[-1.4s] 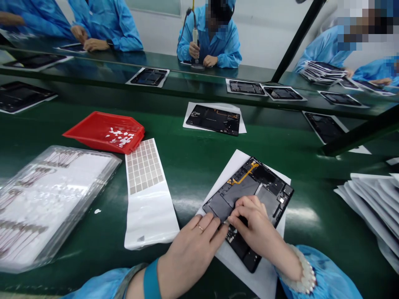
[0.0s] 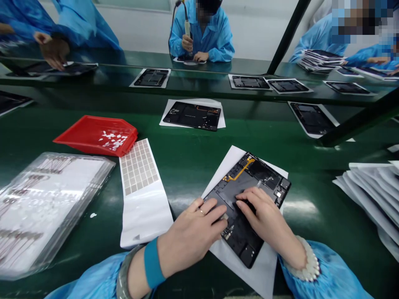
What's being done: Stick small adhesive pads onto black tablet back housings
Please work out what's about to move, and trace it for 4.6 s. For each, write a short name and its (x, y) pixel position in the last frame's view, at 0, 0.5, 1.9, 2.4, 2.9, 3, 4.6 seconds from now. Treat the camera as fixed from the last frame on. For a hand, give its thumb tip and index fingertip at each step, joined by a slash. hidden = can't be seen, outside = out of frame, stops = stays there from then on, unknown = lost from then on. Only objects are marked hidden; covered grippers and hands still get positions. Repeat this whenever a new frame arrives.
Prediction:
left hand: (223, 232)/(223, 224) (221, 232)/(221, 221) (224, 243)/(222, 219) (224, 242)/(222, 223) (225, 241)/(223, 223) (227, 245)/(222, 224) (50, 170)/(49, 164)
right hand: (240, 201)/(237, 200) (240, 201)/(237, 201) (239, 201)/(237, 202) (239, 201)/(237, 203) (239, 201)/(238, 202) (239, 201)/(238, 203) (159, 218)/(171, 212)

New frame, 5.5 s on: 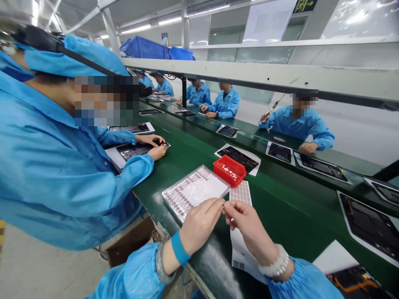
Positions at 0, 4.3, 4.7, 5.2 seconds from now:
black tablet housing on white sheet: (355, 285) outside (394, 239) (394, 239)
black tablet housing on white sheet: (371, 226) (371, 226) (381, 258) outside
small wired component: (224, 203) (348, 217) hidden hidden
right hand: (223, 202)/(224, 213) (354, 216)/(357, 218) unknown

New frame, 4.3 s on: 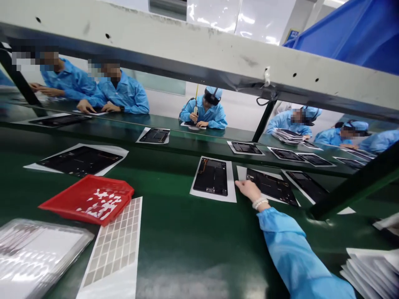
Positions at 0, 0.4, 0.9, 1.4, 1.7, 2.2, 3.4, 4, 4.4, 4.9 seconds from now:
black tablet housing on white sheet: (271, 186) (204, 202) stops
black tablet housing on white sheet: (211, 176) (217, 194) (231, 232) outside stops
white sheet of adhesive pads: (113, 253) (113, 253) (113, 253) outside outside outside outside outside outside outside

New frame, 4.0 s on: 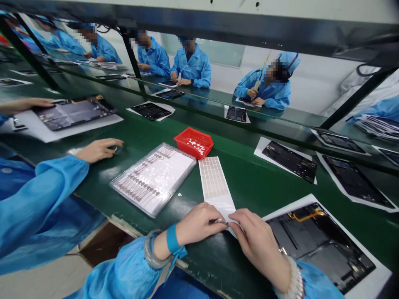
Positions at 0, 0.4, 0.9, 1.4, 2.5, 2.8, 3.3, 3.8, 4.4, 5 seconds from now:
small beige adhesive pad: hidden hidden (256, 225) (289, 250) (282, 248) stops
left hand: (225, 226)/(223, 230) (225, 227)/(218, 233) (218, 222)/(225, 228) (261, 252)/(270, 257) (274, 257)/(284, 256) (282, 265)/(287, 250) (285, 265)/(287, 250) (284, 263)/(284, 251) (288, 263)/(288, 248) (287, 265)/(291, 244)
right hand: (234, 224)/(230, 221) (230, 226)/(226, 226) (261, 228)/(262, 234) (295, 247)/(297, 257) (290, 241)/(293, 253) (291, 243)/(293, 253) (321, 236)/(312, 235) (306, 237)/(303, 239) stops

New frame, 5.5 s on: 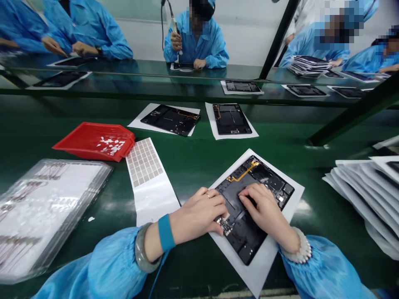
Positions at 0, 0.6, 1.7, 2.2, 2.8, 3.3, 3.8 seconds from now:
small wired component: hidden hidden hidden hidden (11, 164) (5, 212) (1, 226)
left hand: (226, 236)/(223, 217) (226, 238)/(223, 216) (213, 266)/(210, 229) (35, 184)/(33, 182) (24, 167)/(30, 167) outside/(4, 215) outside/(10, 222)
right hand: (242, 196)/(241, 199) (241, 196)/(241, 200) (242, 205)/(242, 204) unknown

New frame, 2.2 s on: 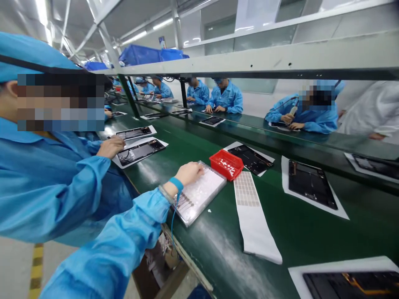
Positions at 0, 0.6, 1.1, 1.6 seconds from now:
small wired component: hidden (205, 160) (209, 185) (208, 191)
left hand: (203, 173)/(201, 171) (209, 165)/(207, 164) (214, 186)/(204, 185) (208, 194)/(210, 191)

